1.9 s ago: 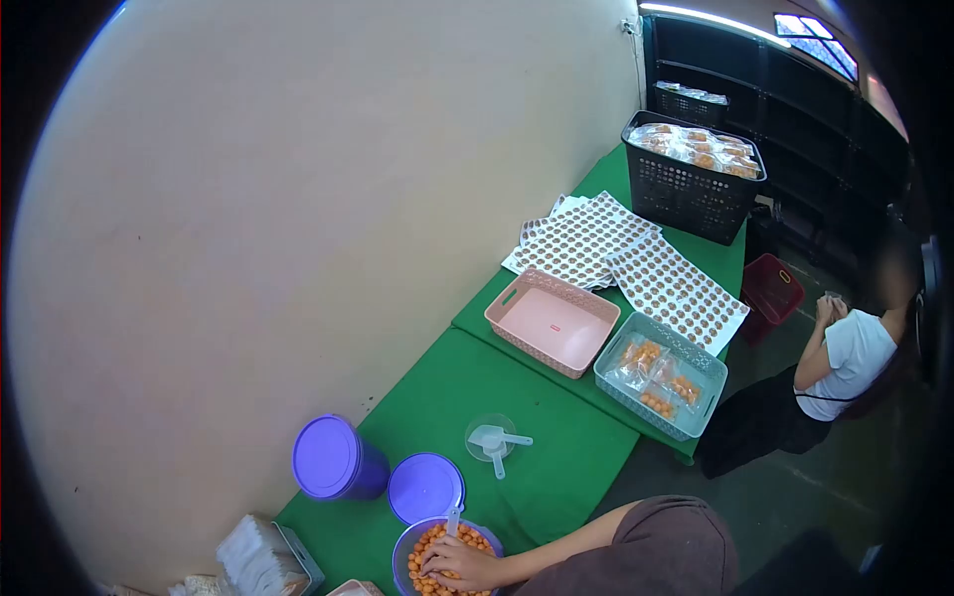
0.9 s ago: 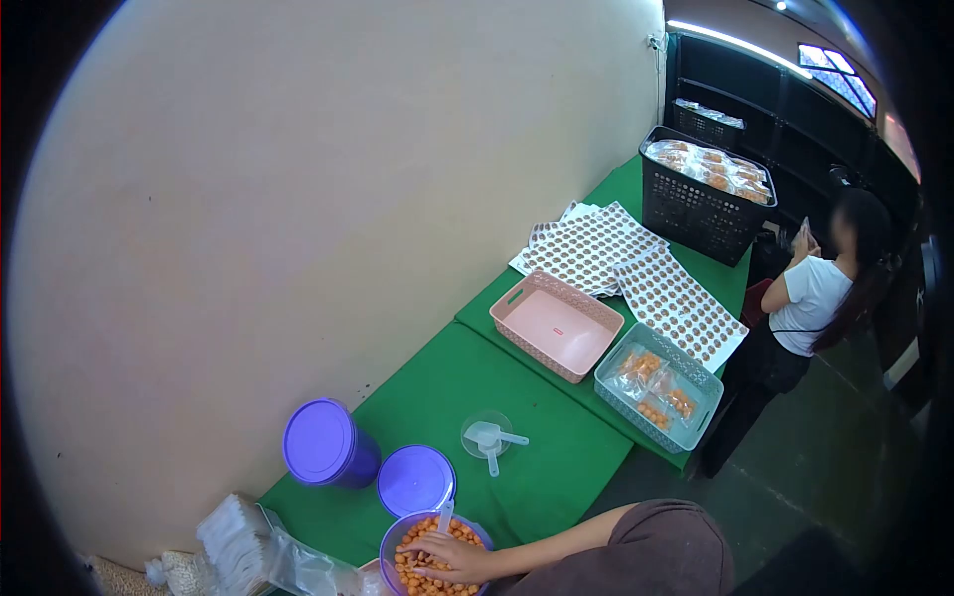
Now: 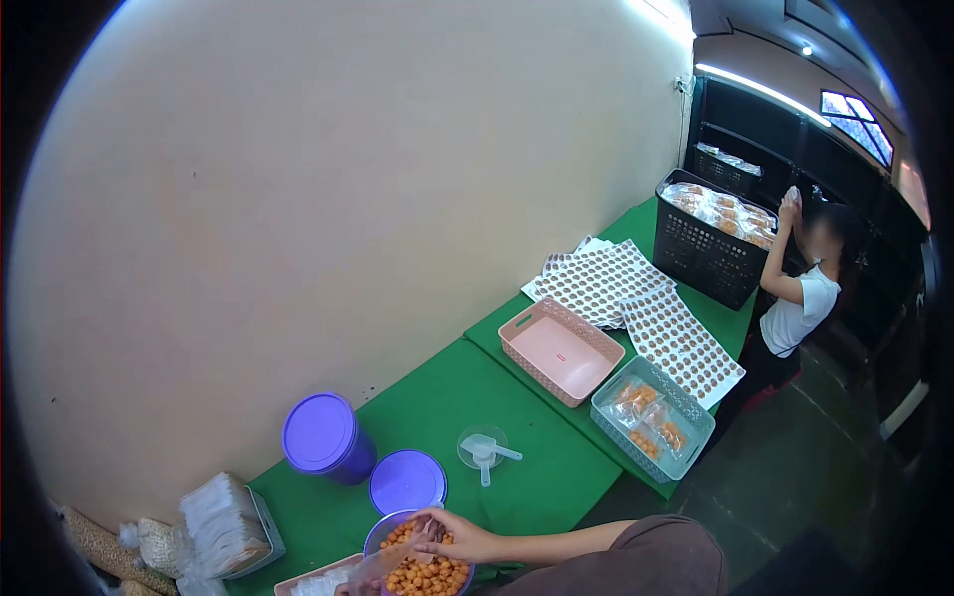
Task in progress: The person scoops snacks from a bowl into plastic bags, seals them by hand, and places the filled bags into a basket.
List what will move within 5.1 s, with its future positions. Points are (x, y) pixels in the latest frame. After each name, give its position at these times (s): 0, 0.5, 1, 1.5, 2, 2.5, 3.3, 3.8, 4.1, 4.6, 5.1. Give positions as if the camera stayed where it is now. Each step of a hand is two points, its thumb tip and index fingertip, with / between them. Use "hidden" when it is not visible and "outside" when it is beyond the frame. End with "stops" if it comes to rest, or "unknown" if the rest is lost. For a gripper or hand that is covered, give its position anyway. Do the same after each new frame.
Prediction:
clear zip bag: (388, 562) (428, 561) (420, 564) (424, 557) (412, 567) (412, 567) (418, 564) (428, 568) (395, 587) outside outside
left hand: (372, 583)/(369, 583) (407, 583)/(399, 584) (407, 584)/(392, 573) (411, 582)/(388, 572) (414, 571)/(392, 562) (419, 565)/(398, 555) (435, 564)/(420, 555) (456, 580)/(407, 552) (425, 578)/(375, 569) outside/(351, 590) outside
right hand: (419, 550)/(409, 531) (433, 567)/(423, 560) (424, 564)/(417, 560) (428, 567)/(408, 540) (427, 582)/(395, 559) (432, 578)/(399, 561) (440, 595)/(398, 555) (429, 571)/(417, 551) (426, 564)/(423, 545) outside/(386, 581) (433, 535)/(419, 525)

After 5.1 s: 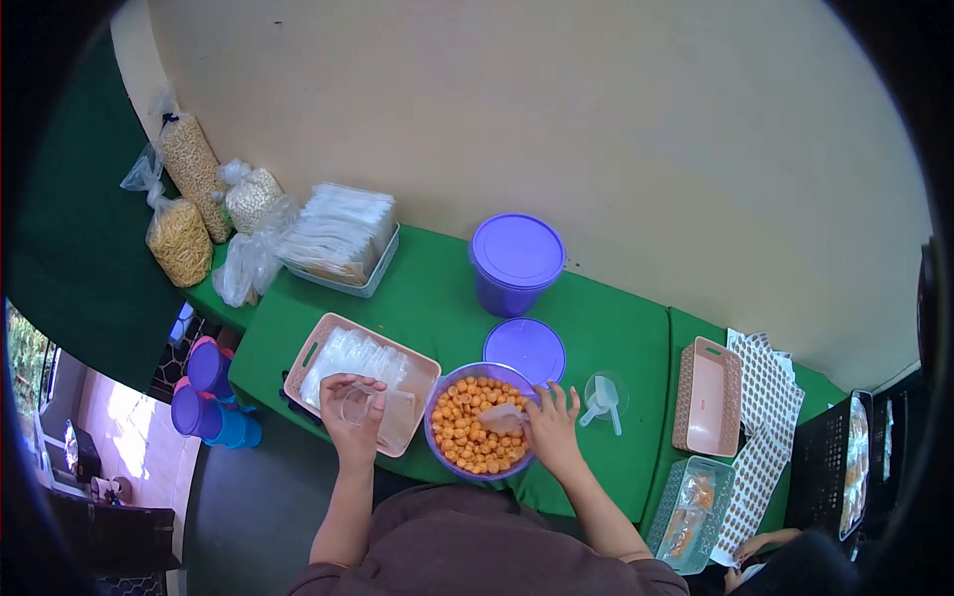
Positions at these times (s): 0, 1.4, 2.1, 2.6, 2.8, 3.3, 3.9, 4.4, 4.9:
translucent plastic scoop: (508, 419) (481, 408) (485, 399) (509, 397) (518, 403) (524, 431) (510, 441) (517, 418) (531, 428)
clear zip bag: (373, 411) (418, 433) (395, 395) (418, 407) (419, 415) (442, 420) (423, 414) (423, 416) (441, 429)
left hand: (382, 397)/(349, 377) (466, 436)/(458, 405) (412, 389)/(401, 365) (455, 424)/(432, 360) (473, 432)/(458, 370) (487, 440)/(487, 388) (461, 417)/(446, 372) (460, 420)/(448, 373) (483, 439)/(481, 391)
right hand: (527, 422)/(530, 404) (494, 399)/(499, 382) (519, 386)/(508, 386) (567, 390)/(551, 385) (581, 397)/(565, 389) (542, 438)/(552, 420) (531, 416)/(530, 418) (567, 400)/(550, 402) (557, 445)/(565, 425)

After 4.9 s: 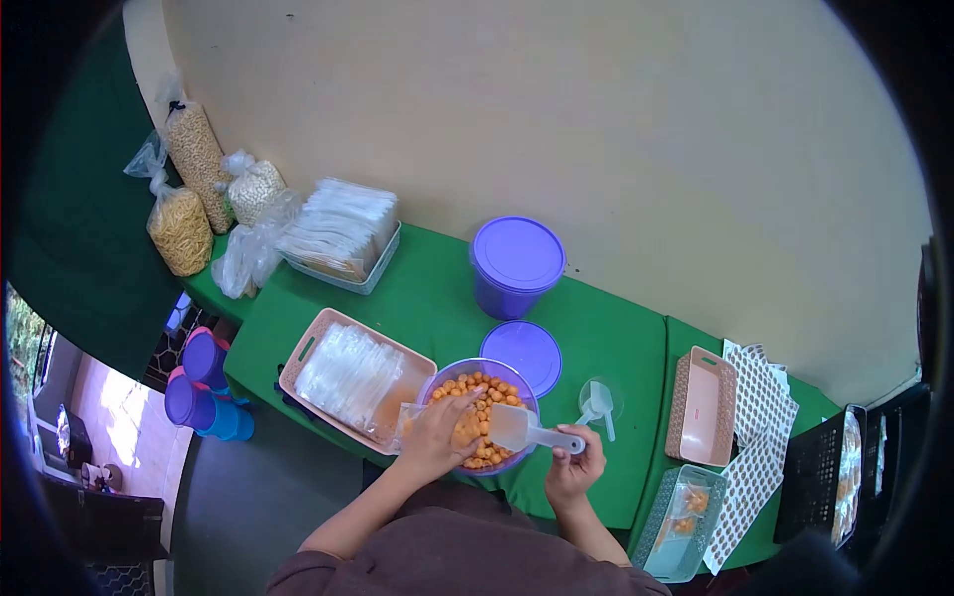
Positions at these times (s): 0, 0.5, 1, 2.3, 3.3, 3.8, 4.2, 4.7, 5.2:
translucent plastic scoop: (526, 431) (493, 431) (506, 409) (482, 431) (509, 399) (477, 430) (508, 399) (521, 411) (502, 418)
clear zip bag: (437, 428) (422, 422) (413, 418) (392, 415) (432, 418) (405, 406) (417, 411) (447, 430) (415, 419)
left hand: (478, 440)/(477, 391) (459, 427)/(449, 379) (448, 427)/(439, 375) (352, 385)/(361, 344) (462, 427)/(426, 362) (430, 409)/(401, 356) (442, 418)/(415, 359) (479, 451)/(467, 384) (413, 401)/(394, 354)
right hand: (553, 448)/(561, 428) (513, 409)/(512, 411) (570, 394)/(549, 395) (515, 404)/(509, 407) (542, 401)/(543, 394) (504, 405)/(499, 411) (566, 383)/(550, 386) (581, 394)/(566, 391) (533, 403)/(529, 400)

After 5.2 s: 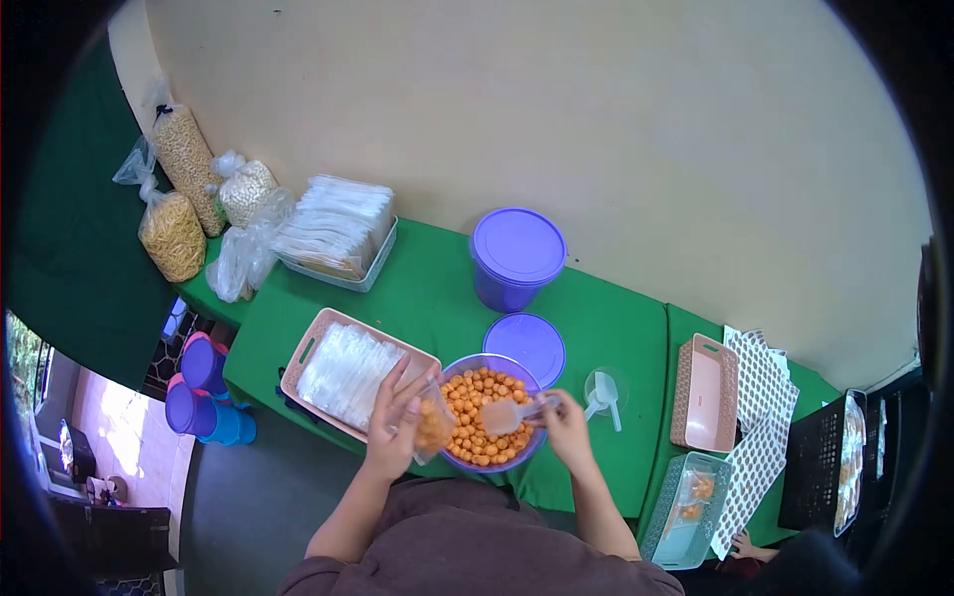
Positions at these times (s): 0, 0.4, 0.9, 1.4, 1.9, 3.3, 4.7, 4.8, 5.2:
clear zip bag: (426, 422) (473, 466) (513, 466) (513, 468) (509, 469) (682, 395) (714, 478) stops
clear zip bag: hidden hidden hidden hidden hidden (385, 390) (506, 419) (488, 439) (482, 440)
left hand: (424, 403)/(401, 356) (459, 430)/(473, 385) (522, 470)/(528, 451) (517, 459)/(532, 464) (494, 443)/(500, 414) (401, 390)/(399, 376) (492, 431)/(486, 400) (486, 438)/(481, 410) (487, 445)/(480, 436)
right hand: (541, 398)/(537, 395) (493, 447)/(490, 424) (529, 425)/(535, 423) (524, 430)/(529, 428) (535, 431)/(532, 427) (711, 418)/(709, 408) (520, 431)/(519, 417) (500, 454)/(499, 435) (517, 446)/(524, 444)

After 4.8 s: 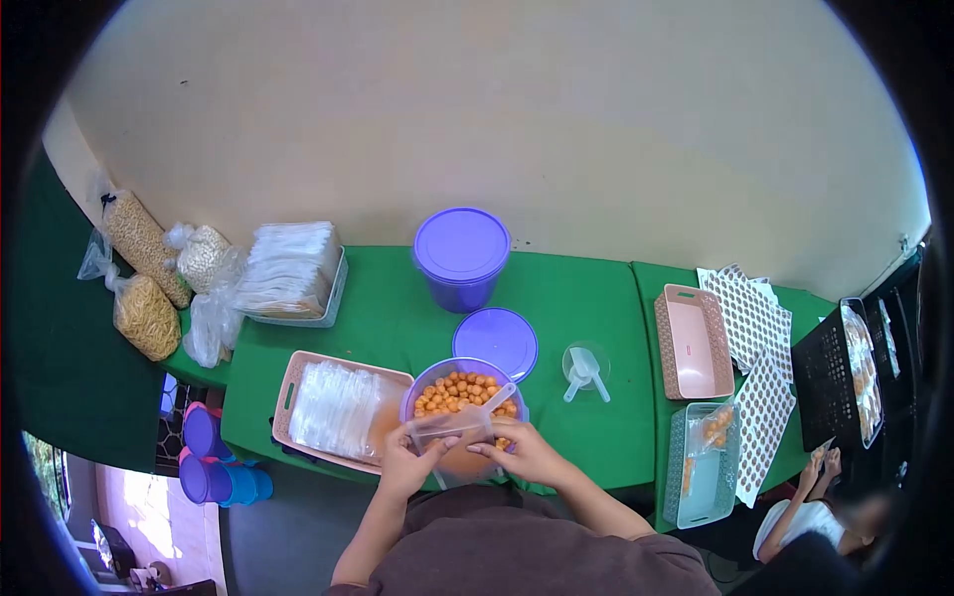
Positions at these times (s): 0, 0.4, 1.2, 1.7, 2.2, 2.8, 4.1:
translucent plastic scoop: (484, 410) (484, 410) (484, 410) (476, 419) (483, 380) (462, 410) (490, 396)
clear zip bag: (459, 444) (451, 446) (425, 448) (402, 447) (374, 442) (382, 439) (417, 431)
left hand: (456, 443)/(446, 417) (459, 450)/(449, 443) (484, 472)/(493, 432) (432, 444)/(396, 418) (396, 438)/(362, 416) (406, 434)/(382, 407) (479, 434)/(459, 369)
right hand: (474, 456)/(470, 437) (486, 446)/(494, 441) (474, 472)/(473, 450) (488, 415)/(489, 390) (502, 390)/(495, 378) (463, 410)/(473, 411) (502, 381)/(499, 363)

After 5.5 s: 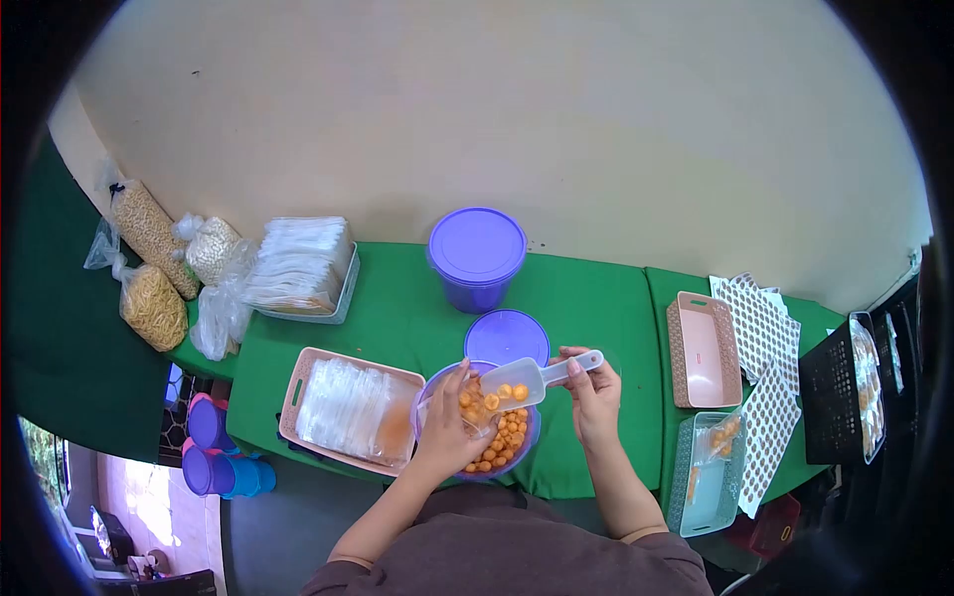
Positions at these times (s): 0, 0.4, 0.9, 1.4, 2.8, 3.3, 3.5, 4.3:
translucent plastic scoop: (528, 380) (539, 370) (506, 409) hidden hidden hidden (482, 410) (482, 410)
clear zip bag: (459, 414) (461, 411) (446, 447) (478, 429) (488, 440) (487, 466) (573, 398) (709, 451)
left hand: (494, 423)/(463, 364) (484, 417)/(447, 360) (427, 441)/(429, 358) (471, 437)/(474, 377) (495, 441)/(485, 410) (473, 429)/(481, 419) (422, 398)/(433, 398) (365, 401)/(367, 395)
right hand: (571, 363)/(561, 351) (589, 357)/(578, 347) (524, 398)/(537, 372) (503, 421)/(504, 416) (502, 421)/(500, 415) (509, 426)/(503, 426) (622, 372)/(607, 372) (655, 375)/(656, 366)

